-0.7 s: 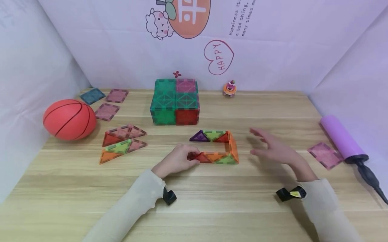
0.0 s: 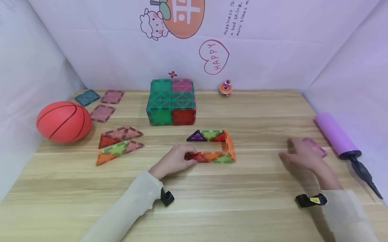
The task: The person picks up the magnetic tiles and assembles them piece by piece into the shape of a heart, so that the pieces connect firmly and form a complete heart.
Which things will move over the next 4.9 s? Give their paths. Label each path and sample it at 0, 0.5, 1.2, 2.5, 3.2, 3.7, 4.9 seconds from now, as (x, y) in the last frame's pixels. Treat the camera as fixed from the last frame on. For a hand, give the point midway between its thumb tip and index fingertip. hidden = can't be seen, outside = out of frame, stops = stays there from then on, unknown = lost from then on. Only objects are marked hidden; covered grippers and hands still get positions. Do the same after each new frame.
pink square magnetic tile: (313, 149) (300, 147) (256, 137) (213, 141) (212, 141) (211, 141) (214, 138)
left hand: (202, 160) (202, 160) (202, 160) (201, 160) (195, 160) (181, 154) (124, 87)
right hand: (289, 149) (295, 150) (255, 137) (225, 141) stops

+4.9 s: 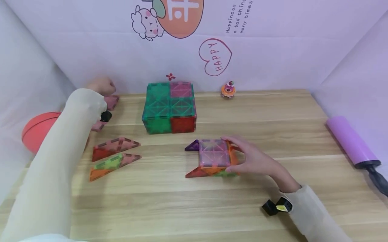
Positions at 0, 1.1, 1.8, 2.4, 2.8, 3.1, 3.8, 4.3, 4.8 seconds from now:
pink square magnetic tile: (214, 153) hidden (214, 153) (212, 152) (212, 152) (212, 152) (212, 152) (210, 154) (219, 140)
pink square magnetic tile: (111, 102) (131, 104) (121, 94) (124, 102) (161, 129) (179, 148) (189, 155) (187, 156) (198, 146)
left hand: (117, 91) (138, 111) (127, 94) (132, 102) (166, 130) (186, 147) (201, 155) (198, 155) (191, 140)

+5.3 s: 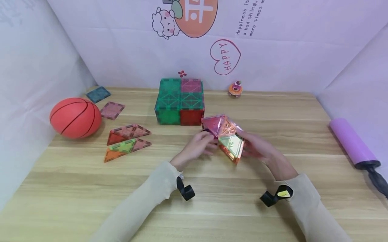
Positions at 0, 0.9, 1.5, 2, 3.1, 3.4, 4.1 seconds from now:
multicolored magnetic tile assembly with orange end: (226, 136) (228, 132) (221, 110) (212, 99) stops
orange, green and pink triangle tile strip: (125, 147) (125, 147) (125, 147) (125, 147) (125, 147) (126, 146) (157, 143)
left hand: (218, 137) (194, 108) (163, 100) (166, 100) (143, 119) (127, 144) (157, 143)
right hand: (238, 134) (238, 132) (227, 108) (217, 98) (220, 101) (222, 105) (224, 125)

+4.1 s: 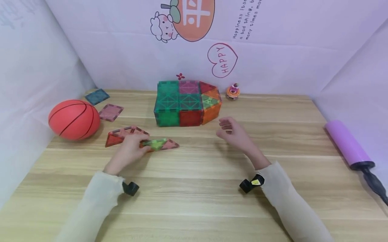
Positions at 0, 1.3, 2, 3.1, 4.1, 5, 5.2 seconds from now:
pink square magnetic tile: (110, 112) (110, 112) (110, 112) (126, 108) (145, 107) (164, 113) (171, 115)
orange, green and pink triangle tile strip: (156, 145) (204, 142) stops
left hand: (155, 145) (189, 135) (132, 93) (134, 108) (144, 111) unknown
right hand: (222, 126) (215, 141) stops

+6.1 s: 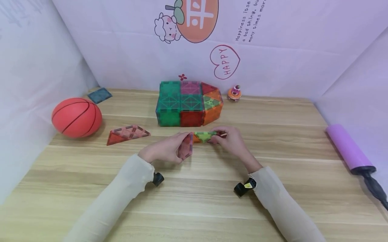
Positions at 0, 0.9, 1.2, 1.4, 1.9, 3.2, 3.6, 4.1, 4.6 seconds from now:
pink square magnetic tile: (186, 147) (185, 146) (186, 146) (186, 146) (186, 146) (187, 136) (186, 139) (185, 144) (184, 149)
red and pink triangle tile strip: (127, 133) (131, 133) (131, 133) (132, 132) (145, 136) (219, 152) (211, 158) (204, 158) (200, 159)
left hand: (191, 147) (156, 127) (140, 125) (137, 130) (149, 134) (233, 149) (219, 156) (212, 145) (197, 136)
right hand: (215, 136) (214, 136) (219, 134) (221, 134) (221, 134) (226, 137) (221, 135) (221, 135) (213, 153)

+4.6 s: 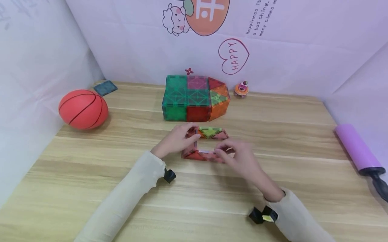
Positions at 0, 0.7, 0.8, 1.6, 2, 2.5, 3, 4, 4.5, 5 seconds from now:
pink square magnetic tile: (190, 145) (188, 155) (189, 158) (192, 167) (206, 168) (216, 156) (220, 154) (222, 147) stops
orange, green and pink triangle tile strip: (210, 132) (203, 139) (202, 139) (202, 138) (193, 144) (195, 149) (199, 157) (202, 156) stops
red and pink triangle tile strip: (207, 156) (207, 159) (206, 161) (215, 159) (216, 144) (209, 134) (201, 137) stops
left hand: (204, 132) (197, 140) (196, 142) (204, 139) (201, 142) (200, 150) (204, 160) (175, 117) (141, 93) (130, 89)
right hand: (220, 149) (219, 163) (221, 160) (208, 168) (220, 158) (225, 145) (221, 139) (218, 145) stops

